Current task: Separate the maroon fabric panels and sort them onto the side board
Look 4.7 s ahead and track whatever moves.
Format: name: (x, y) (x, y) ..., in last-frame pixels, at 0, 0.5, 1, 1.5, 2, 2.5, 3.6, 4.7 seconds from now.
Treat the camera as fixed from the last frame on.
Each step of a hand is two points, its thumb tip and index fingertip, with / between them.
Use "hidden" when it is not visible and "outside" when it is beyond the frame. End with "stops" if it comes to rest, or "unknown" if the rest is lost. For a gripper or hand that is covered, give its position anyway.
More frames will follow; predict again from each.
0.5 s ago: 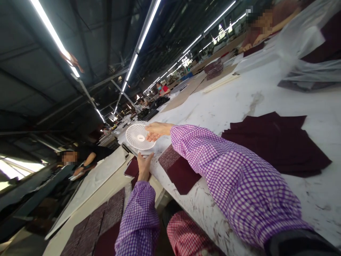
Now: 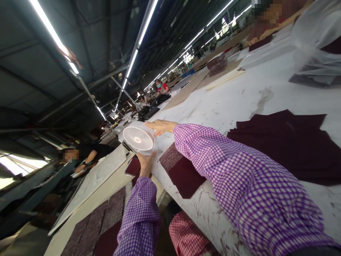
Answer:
small white clip fan: (139, 139) (130, 146) (132, 146) (133, 146) (136, 143) (140, 141) (148, 134) (143, 136)
right hand: (142, 124)/(147, 128) (133, 127)/(134, 135) (179, 119)/(176, 125) (179, 122)/(178, 127) (178, 123)/(177, 127) (177, 125)/(178, 128) (179, 127)/(179, 131) unknown

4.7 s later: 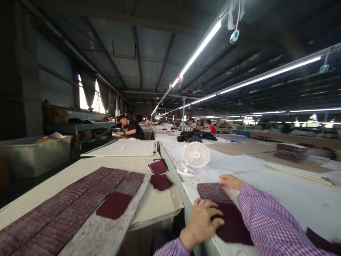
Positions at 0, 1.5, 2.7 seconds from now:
maroon fabric panel: (232, 224) (226, 228) (238, 234)
left hand: (226, 222)/(227, 216) (213, 229)/(218, 228) (214, 224)/(220, 222)

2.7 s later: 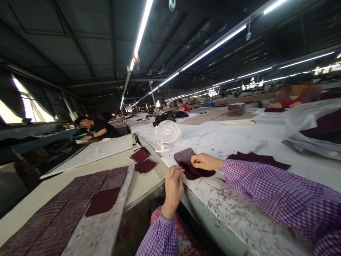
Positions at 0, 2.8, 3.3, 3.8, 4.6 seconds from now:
maroon fabric panel: (196, 171) hidden (200, 185) (212, 191) (228, 199)

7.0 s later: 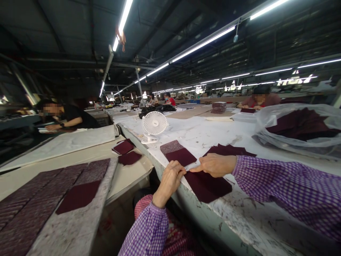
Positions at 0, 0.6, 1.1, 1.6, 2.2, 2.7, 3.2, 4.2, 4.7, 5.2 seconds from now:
maroon fabric panel: (208, 185) (206, 185) (223, 159) hidden hidden hidden hidden hidden hidden hidden
maroon fabric panel: (181, 156) (181, 156) (185, 155) (180, 155) (154, 165) (194, 167) (206, 186) stops
left hand: (185, 171)/(186, 173) (184, 167)/(182, 161) (182, 160)/(183, 161) (171, 153)/(172, 156) (149, 154)/(150, 156) (192, 180)/(195, 181) (196, 166)/(197, 163) (197, 166)/(201, 170) (193, 168)/(197, 170) (182, 171)/(186, 173)
right hand: (206, 170)/(190, 171) (200, 172)/(195, 170) (227, 149)/(222, 146) unknown

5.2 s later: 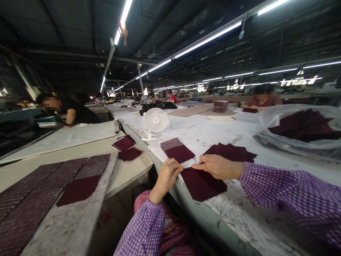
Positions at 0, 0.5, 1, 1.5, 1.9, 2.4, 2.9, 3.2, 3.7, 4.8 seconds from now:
maroon fabric panel: (203, 183) (204, 182) (224, 157) hidden hidden hidden hidden hidden hidden hidden
maroon fabric panel: (180, 153) (180, 153) (184, 152) (179, 150) (137, 149) (202, 174) (203, 187) (204, 187) (205, 182) (203, 183)
left hand: (182, 168)/(186, 170) (175, 162)/(178, 159) (185, 159)/(186, 158) (171, 149)/(172, 149) (133, 147)/(134, 145) (198, 183)/(201, 185) (197, 166)/(201, 167) (197, 166)/(201, 168) (195, 164)/(200, 169) (184, 167)/(189, 168)
right hand: (207, 168)/(193, 168) (197, 169)/(187, 164) (226, 145)/(221, 144) (184, 153)/(182, 153) (183, 155)/(180, 152) (200, 167)/(194, 158) (210, 160)/(205, 160) (212, 164)/(209, 166) (208, 161)/(207, 163) (210, 169)/(200, 171)

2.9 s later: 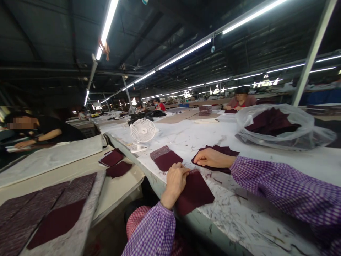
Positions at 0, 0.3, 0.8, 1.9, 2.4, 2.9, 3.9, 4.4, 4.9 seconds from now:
maroon fabric panel: (168, 161) (168, 161) (168, 161) (168, 161) (168, 161) (168, 161) (159, 155) (128, 158) (194, 185)
left hand: (188, 172)/(192, 172) (188, 172)/(192, 173) (186, 170)/(191, 174) (175, 175)/(180, 174) (171, 175)/(175, 177) (167, 167)/(168, 164) (149, 156)/(152, 157) (133, 158)/(136, 160) (194, 192)/(197, 196)
right hand: (199, 163)/(195, 164) (201, 167)/(199, 169) (197, 165)/(197, 167) (200, 173)/(192, 176) (192, 174)/(181, 177) (189, 174)/(186, 171) (171, 161)/(169, 160) (172, 160)/(169, 157) (195, 175)/(186, 166)

